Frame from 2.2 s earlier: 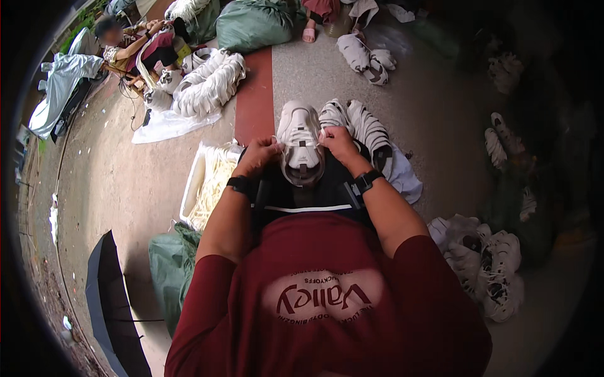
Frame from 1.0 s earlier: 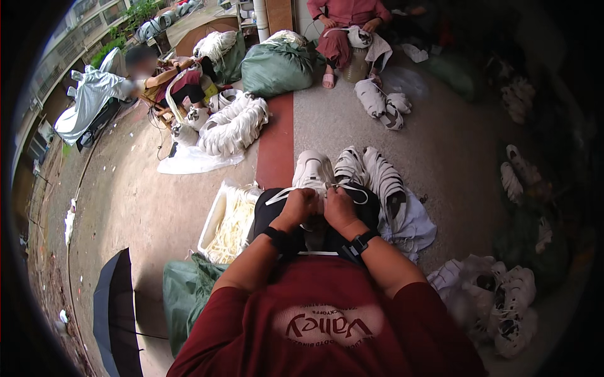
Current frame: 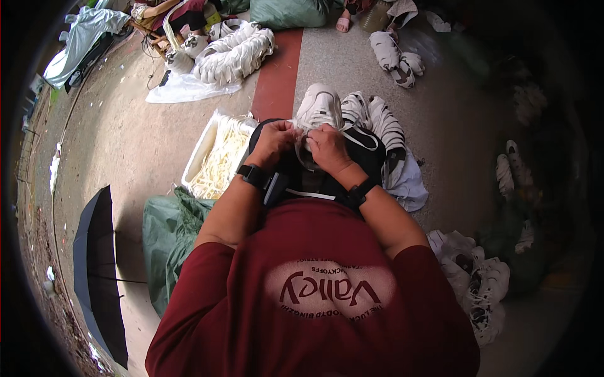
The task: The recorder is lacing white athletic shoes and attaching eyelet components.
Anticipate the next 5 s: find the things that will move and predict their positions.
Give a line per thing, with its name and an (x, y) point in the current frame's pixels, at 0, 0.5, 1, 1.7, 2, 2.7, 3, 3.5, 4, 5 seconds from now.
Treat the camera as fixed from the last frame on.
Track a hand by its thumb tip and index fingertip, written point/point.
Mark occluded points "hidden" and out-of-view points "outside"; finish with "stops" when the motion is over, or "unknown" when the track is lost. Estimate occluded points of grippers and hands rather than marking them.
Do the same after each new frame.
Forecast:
white shoelace: (319, 121) (312, 124) (320, 124) (315, 124) (311, 125) (331, 132) (333, 135) (328, 135) (318, 134) (321, 135)
left hand: (300, 130)/(296, 134) (301, 125)/(299, 123) (307, 133)/(304, 128) (304, 134)/(305, 131) (303, 137)/(299, 134) (315, 139)/(310, 138) (315, 125)/(311, 125) (298, 131)/(295, 129) (245, 145)/(244, 144) (262, 154)/(255, 160)
right hand: (309, 141)/(312, 139) (315, 140)/(314, 132) (319, 140)/(317, 138) (314, 135)/(315, 135) (323, 131)/(322, 133) (373, 127)/(368, 132) (362, 129)/(359, 139) (356, 136)/(360, 146) (376, 160)/(380, 158) (383, 164)/(388, 166)

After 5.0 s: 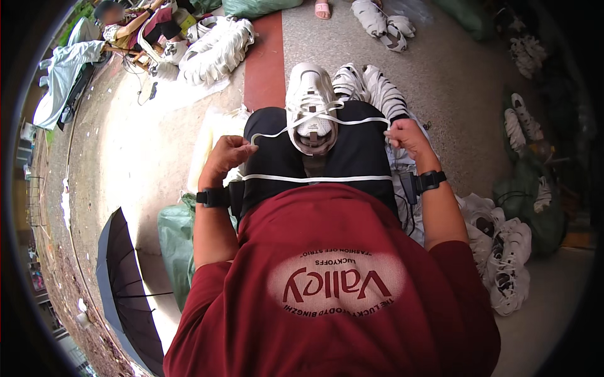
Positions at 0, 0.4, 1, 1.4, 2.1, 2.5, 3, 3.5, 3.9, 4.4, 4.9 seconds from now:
white shoelace: (314, 115) (319, 110) (319, 109) (321, 105) (316, 109) (295, 111) (301, 112) (310, 107) (314, 105) (313, 111) (312, 110)
left hand: (256, 146)/(250, 154) (324, 129)/(323, 130) (321, 129)/(319, 127) (323, 120)/(321, 123) (306, 132)/(303, 134) (249, 105)/(250, 108) (292, 115)/(291, 113) (294, 118)/(291, 118) (302, 129)/(298, 126) (293, 128)/(291, 121) (291, 123)/(288, 120)
right hand: (386, 134)/(391, 136) (333, 114)/(340, 119) (329, 112)/(337, 116) (330, 121)/(333, 119) (332, 118)/(337, 123) (313, 122)/(316, 124) (308, 126)/(302, 127) (306, 127)/(301, 122) (308, 123)/(306, 123) (311, 155)/(315, 152) (314, 152)/(311, 145)

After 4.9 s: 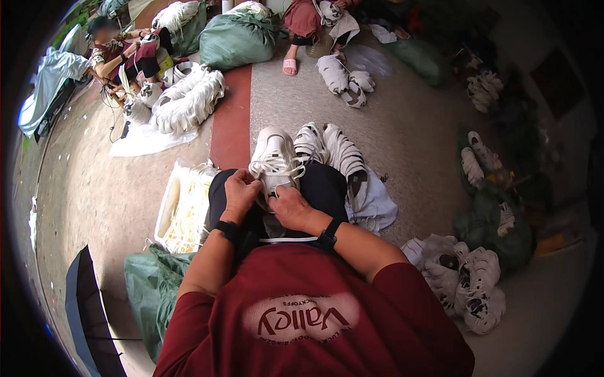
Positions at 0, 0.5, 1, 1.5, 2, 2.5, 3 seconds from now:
white sneaker upper: (276, 166) (323, 151) (328, 155) (324, 153) (273, 165) hidden hidden
white sneaker upper: hidden (272, 162) (274, 165) (272, 161) (220, 146) (269, 165) (273, 158)
white shoelace: (277, 170) (339, 131) (346, 137) (343, 135) (278, 161) hidden hidden
left hand: (257, 182)/(254, 179) (279, 210)/(280, 197) (278, 200)/(280, 194) (274, 194)/(275, 184) (226, 172)/(219, 160) (279, 211)/(282, 200) (276, 170)/(267, 152)
right hand: (278, 210)/(275, 203) (328, 164)/(332, 147) (327, 170)/(331, 152) (321, 174)/(329, 166) (275, 201)/(276, 194) (310, 162)/(312, 160) (284, 172)/(292, 155)

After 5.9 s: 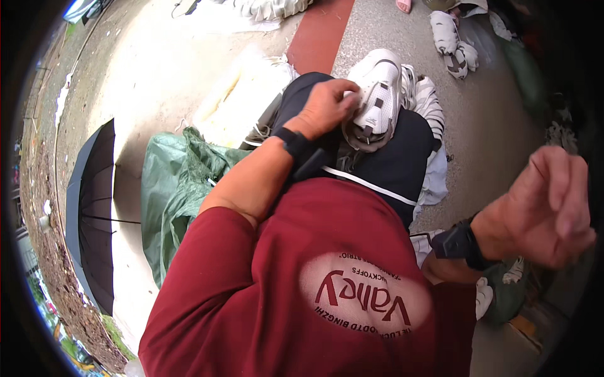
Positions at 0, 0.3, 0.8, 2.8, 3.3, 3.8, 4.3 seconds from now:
white shoelace: (368, 185) (368, 185) (396, 162) (388, 84) (372, 82) stops
left hand: (354, 99)/(355, 93) (306, 93)/(309, 97) (375, 173)/(379, 159) (366, 88)/(364, 92) (358, 82)/(356, 86) (357, 82)/(355, 82) (361, 83)/(360, 81)

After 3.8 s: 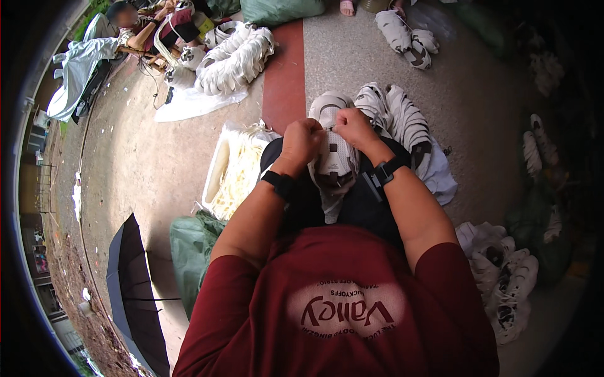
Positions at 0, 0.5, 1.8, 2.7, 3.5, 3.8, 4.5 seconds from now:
white shoelace: (329, 130) (329, 129) (335, 127) (332, 127) (335, 122) (341, 119) (329, 131)
left hand: (319, 131)/(318, 131) (322, 131)/(321, 129) (328, 129)/(321, 126) (266, 143)/(264, 144) (169, 207)/(170, 208) (184, 217)/(182, 221) (282, 150)/(282, 158)
right hand: (333, 130)/(341, 128) (337, 130)/(342, 128) (341, 132)/(342, 131) (407, 126)/(405, 123) (516, 227)/(516, 228) (465, 194)/(468, 196) (349, 124)/(357, 129)

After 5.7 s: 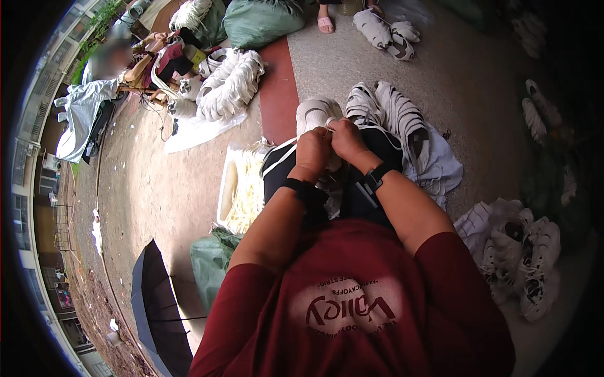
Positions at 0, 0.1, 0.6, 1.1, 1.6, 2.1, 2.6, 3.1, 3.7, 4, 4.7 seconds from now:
white sneaker upper: (320, 127) (320, 127) (318, 126) (319, 142) (320, 139) (320, 135) (322, 130) (321, 137) (325, 141) (325, 137) (311, 143)
white shoelace: (327, 125) (328, 125) (330, 126) (301, 143) (309, 129) (316, 131) (318, 127) (311, 137) (337, 115) (337, 124) (321, 154)
left hand: (330, 134)/(325, 135) (330, 133)/(326, 135) (324, 135)/(321, 135) (276, 145)/(276, 150) (310, 128)/(307, 129) (312, 132)/(307, 132) (320, 138)/(317, 138) (310, 141)/(310, 139) (307, 142)/(304, 139) (319, 149)/(316, 142) (317, 160)/(316, 157)
right hand: (333, 132)/(330, 128) (333, 132)/(329, 129) (334, 132)/(331, 130) (319, 137)/(321, 136) (324, 144)/(321, 128) (322, 140)/(318, 130) (321, 131)/(324, 131) (316, 140)/(320, 137) (386, 79)/(385, 94) (391, 94)/(394, 116) (328, 152)/(325, 152)

